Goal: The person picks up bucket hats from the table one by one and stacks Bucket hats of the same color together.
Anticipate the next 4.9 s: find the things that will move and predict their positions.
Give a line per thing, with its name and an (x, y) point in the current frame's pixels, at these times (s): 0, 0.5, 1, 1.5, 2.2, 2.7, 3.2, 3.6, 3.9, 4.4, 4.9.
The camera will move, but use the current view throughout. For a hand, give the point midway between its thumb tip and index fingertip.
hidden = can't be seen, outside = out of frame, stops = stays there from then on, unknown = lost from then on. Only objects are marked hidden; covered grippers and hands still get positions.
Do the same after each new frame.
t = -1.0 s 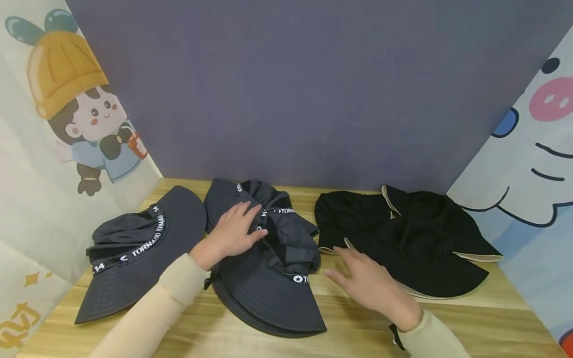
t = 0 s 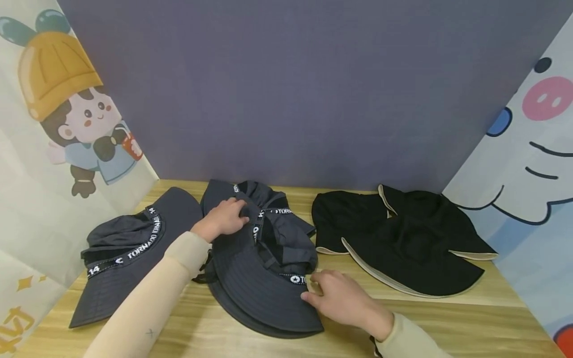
gray bucket hat with lettered band: (264, 270) (265, 269) (265, 272) (266, 275) (279, 281) (292, 288) (304, 299) (306, 303) (306, 305) (305, 308) (304, 309)
left hand: (248, 211) (236, 211) (232, 215) (232, 224) (250, 225) (254, 240) (255, 268) (257, 279) (258, 284) (255, 289) (255, 290)
right hand: (310, 299) (308, 304) (306, 299) (308, 303) (330, 297) (346, 287) (364, 283) (364, 285) (356, 292) (355, 298) (357, 297)

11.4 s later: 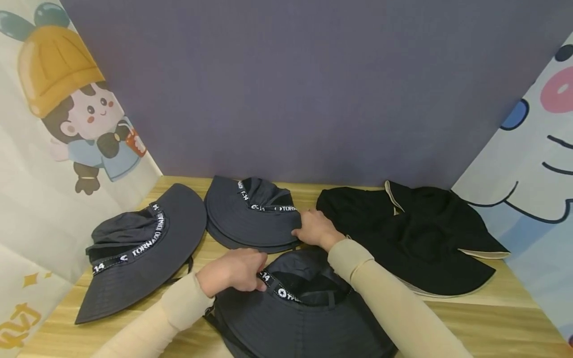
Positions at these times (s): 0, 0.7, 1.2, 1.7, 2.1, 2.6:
gray bucket hat with lettered band: (256, 213) (265, 210) (272, 202) (286, 197) (286, 202) (287, 206)
left hand: (263, 285) (263, 285) (263, 285) (259, 261) (248, 201) (236, 177)
right hand: (299, 222) (305, 217) (312, 197) (327, 191) (328, 196) (338, 202)

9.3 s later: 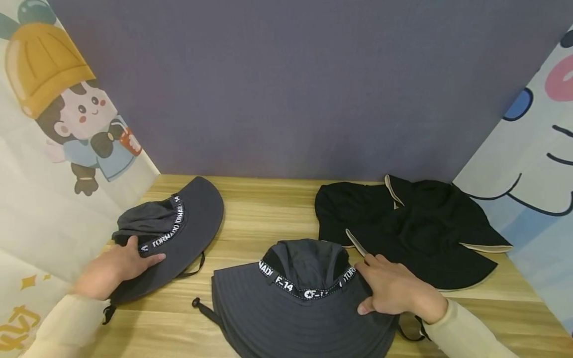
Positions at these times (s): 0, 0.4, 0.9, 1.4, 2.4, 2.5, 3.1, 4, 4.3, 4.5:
gray bucket hat with lettered band: hidden (186, 234) (186, 230) (198, 230) (230, 218) (231, 217) (239, 215) (256, 206) (265, 197) (270, 195)
right hand: (360, 294) (360, 294) (360, 294) (361, 293) (321, 202) (319, 196) (307, 194) (307, 187) (316, 185) (322, 184)

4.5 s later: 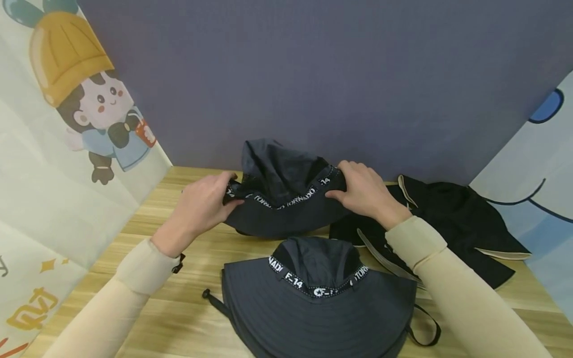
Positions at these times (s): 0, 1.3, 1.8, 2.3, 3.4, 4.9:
gray bucket hat with lettered band: (282, 193) (305, 201) (314, 227) (316, 255) (316, 291) (308, 297)
left hand: (239, 189) (254, 184) (263, 199) (270, 224) (276, 263) (261, 280)
right hand: (335, 184) (371, 192) (378, 207) (378, 238) (370, 283) (360, 291)

